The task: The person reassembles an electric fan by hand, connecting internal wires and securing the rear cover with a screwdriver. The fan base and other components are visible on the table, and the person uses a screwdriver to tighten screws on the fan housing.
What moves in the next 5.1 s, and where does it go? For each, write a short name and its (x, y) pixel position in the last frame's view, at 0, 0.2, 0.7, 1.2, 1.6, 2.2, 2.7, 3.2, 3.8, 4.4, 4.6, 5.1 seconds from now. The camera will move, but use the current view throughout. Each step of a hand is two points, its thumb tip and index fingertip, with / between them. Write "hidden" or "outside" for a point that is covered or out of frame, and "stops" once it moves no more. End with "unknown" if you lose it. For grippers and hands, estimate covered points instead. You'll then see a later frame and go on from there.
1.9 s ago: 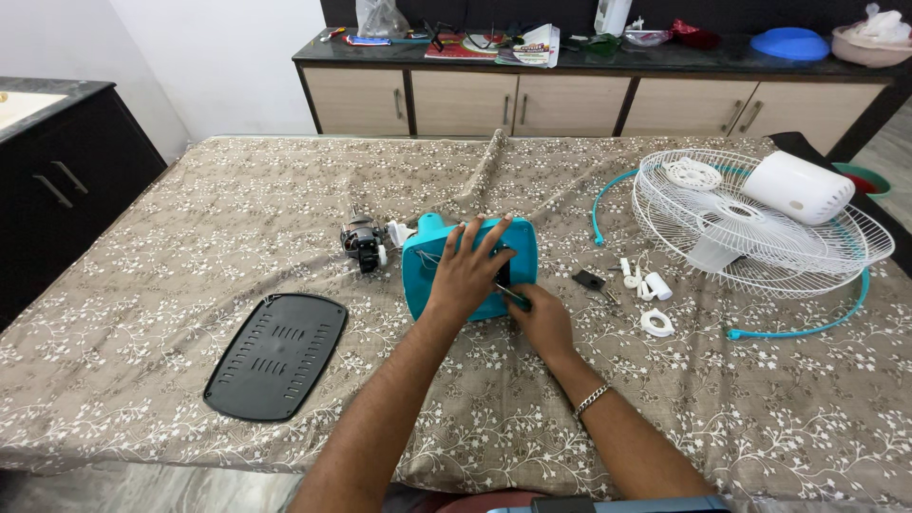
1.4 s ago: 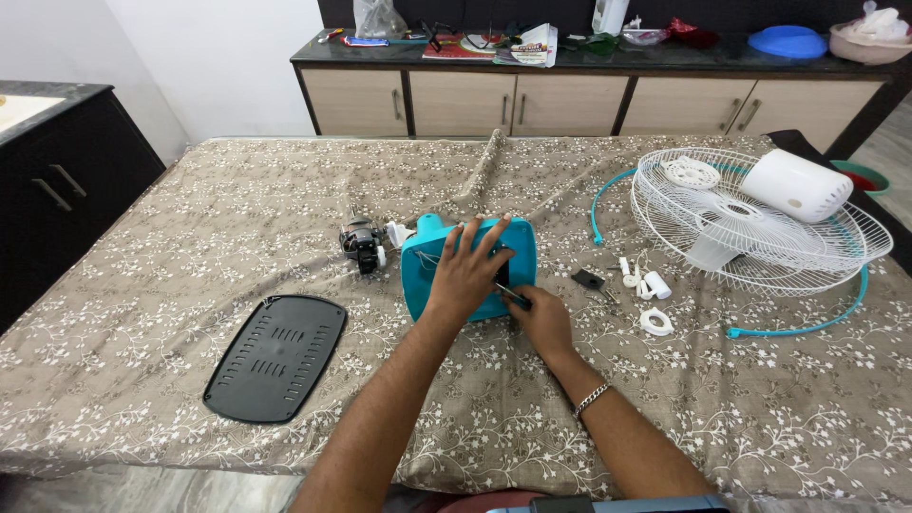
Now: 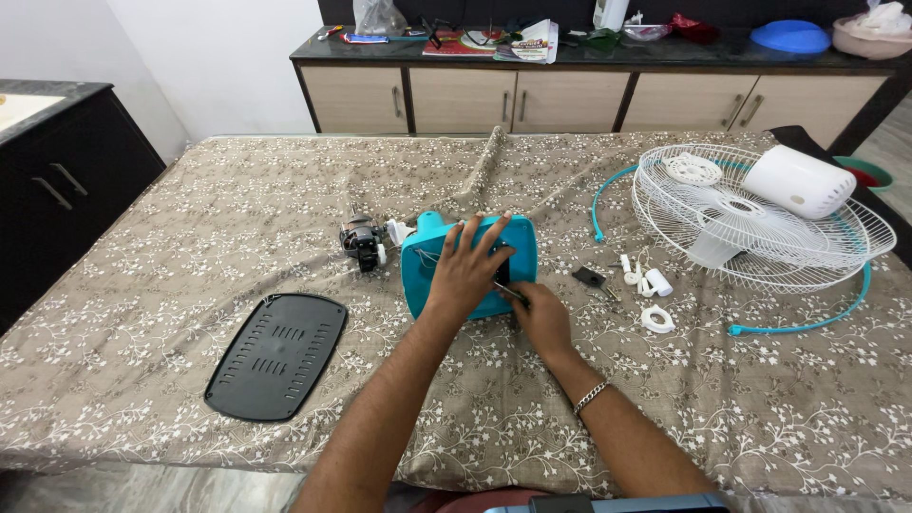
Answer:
green-handled screwdriver: (513, 295) (515, 292) (518, 289) (516, 292) (515, 292) (510, 293) (510, 292) (524, 287) (533, 298) (531, 317) (530, 318) (520, 320)
left hand: (493, 279)/(509, 249) (495, 286)/(509, 250) (496, 286)/(507, 257) (494, 288)/(506, 259) (498, 275)/(508, 258) (495, 273)/(507, 258) (495, 267)/(507, 257) (494, 294)/(508, 258) stops
right hand: (509, 298)/(508, 287) (508, 294)/(507, 287) (505, 292)/(510, 290) (509, 299)/(508, 288) (509, 299)/(513, 287) (509, 296)/(514, 289) (507, 298)/(512, 288) (517, 287)/(523, 281) (524, 303)/(526, 287) (524, 321)/(526, 303) (523, 320)/(524, 301) (530, 313)/(514, 307)

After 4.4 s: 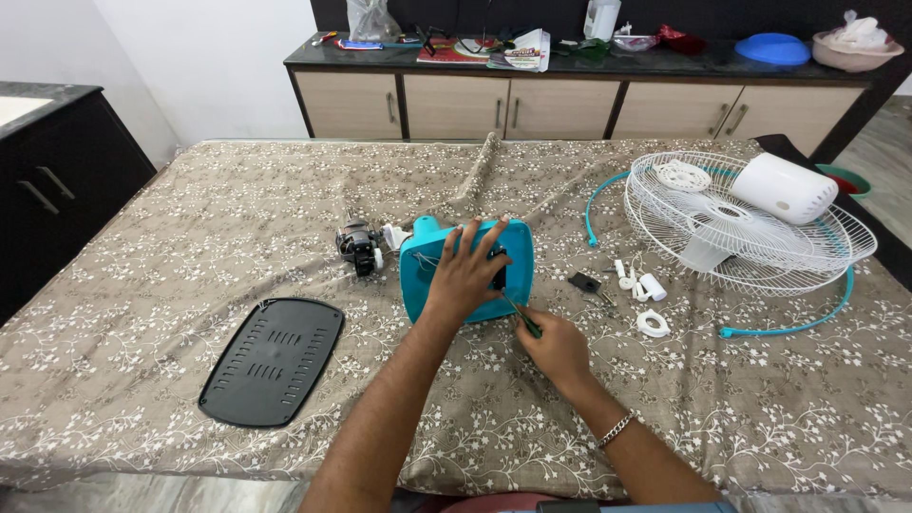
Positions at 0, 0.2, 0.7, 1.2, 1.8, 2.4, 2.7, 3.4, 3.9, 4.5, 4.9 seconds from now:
green-handled screwdriver: (526, 321) (525, 321) (514, 323) (513, 318) (516, 328) (513, 323) (517, 325) (516, 319) (515, 321) (514, 317) (509, 314)
right hand: (520, 324)/(520, 306) (518, 323)/(519, 305) (524, 316)/(509, 311) (513, 308)/(506, 307) (512, 302)/(502, 310) (509, 298)/(501, 310) (509, 294)/(505, 306) (510, 295)/(494, 300) (508, 292)/(511, 295) (506, 299)/(498, 300) (513, 311)/(503, 304)

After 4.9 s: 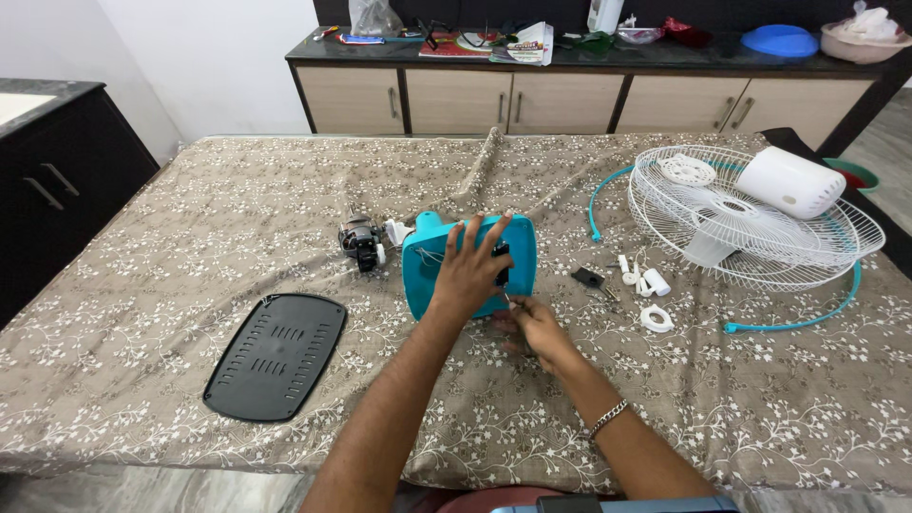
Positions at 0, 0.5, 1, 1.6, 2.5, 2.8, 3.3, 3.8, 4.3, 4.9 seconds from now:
green-handled screwdriver: (513, 311) (515, 304) (515, 305) (516, 304) (517, 318) (516, 317) (520, 322) (518, 298) (511, 291) (528, 307)
left hand: (499, 290)/(503, 268) (496, 293)/(504, 270) (497, 294)/(503, 270) (499, 288)/(504, 268) (499, 288)/(507, 266) (500, 287)/(506, 266) (499, 283)/(512, 260) (495, 247)/(501, 211) (465, 238)/(446, 226) (466, 237)/(447, 223)
right hand: (518, 308)/(507, 301) (518, 304)/(507, 303) (516, 306)/(506, 303) (516, 304)/(515, 306) (511, 297)/(513, 312) (515, 297)/(504, 308) (513, 294)/(500, 304) (512, 296)/(518, 302) (506, 289)/(515, 294) (517, 284)/(513, 293)

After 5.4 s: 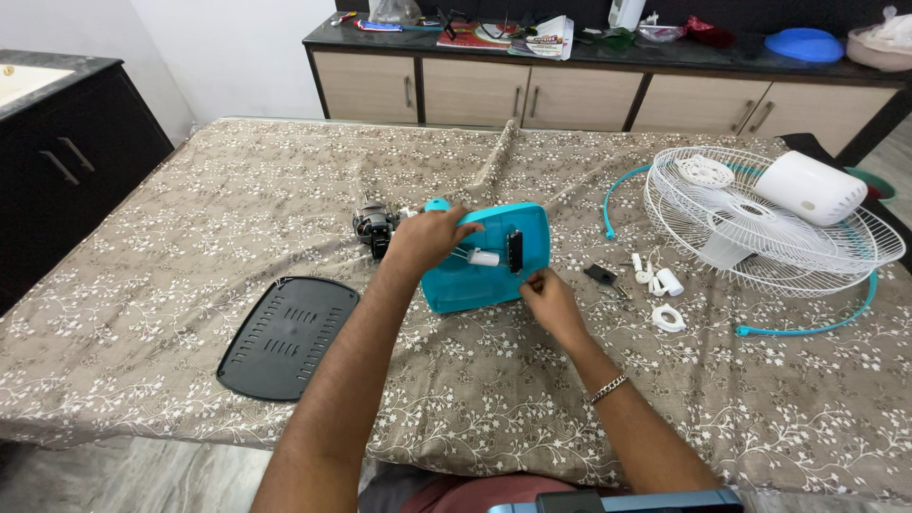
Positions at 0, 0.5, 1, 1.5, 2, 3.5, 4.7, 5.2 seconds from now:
green-handled screwdriver: (533, 286) (525, 284) (534, 298) (538, 305) (563, 289) (568, 297) stops
black base cover plate: (288, 338) (288, 338) (288, 338) (288, 338) (288, 338) (412, 382) (466, 394) (468, 393)
left hand: (479, 228)/(462, 214) (484, 230)/(463, 221) (480, 229)/(459, 220) (481, 226)/(460, 215) (434, 196)/(428, 190) (409, 326)/(398, 320) (472, 330)/(473, 322) (470, 329)/(470, 321)
right hand: (523, 287)/(532, 281) (526, 284)/(533, 278) (529, 278)/(523, 276) (525, 280)/(515, 283) (566, 291)/(567, 284) (517, 332)/(523, 317) (502, 340)/(496, 336) (509, 345)/(517, 335)

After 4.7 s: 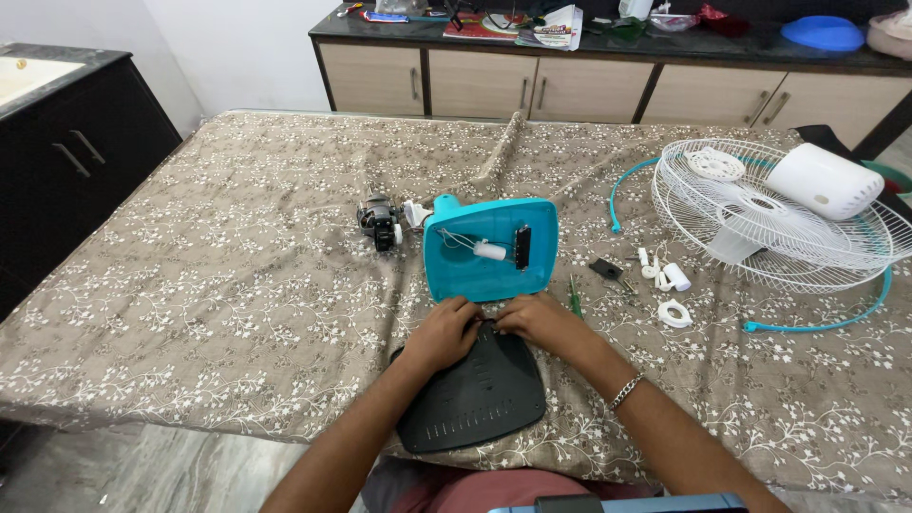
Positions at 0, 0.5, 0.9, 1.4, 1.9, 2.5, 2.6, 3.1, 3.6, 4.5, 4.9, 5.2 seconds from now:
small metal screws: (493, 326) (493, 326) (493, 326) (493, 326) (518, 316) (543, 305) (547, 304) (541, 303) (540, 302) (540, 303) (551, 302) hidden
left hand: (478, 324)/(478, 315) (475, 323)/(475, 314) (482, 315)/(483, 305) (508, 333)/(505, 309) (506, 320)/(494, 309) (529, 285)/(529, 277) (513, 296)/(511, 285) (493, 313)/(502, 303) (515, 328)/(499, 309) (507, 320)/(496, 308) (533, 304)/(529, 293) (550, 286)/(552, 268)
right hand: (507, 333)/(501, 330) (514, 339)/(523, 328) (523, 332)/(529, 322) (516, 291)/(517, 299) (558, 266)/(529, 272) (553, 283)/(535, 282) (556, 285)/(538, 278) (551, 279)/(529, 280) (552, 277)/(529, 280) (553, 278)/(528, 279) (551, 278)/(531, 282) (546, 277)/(548, 290)

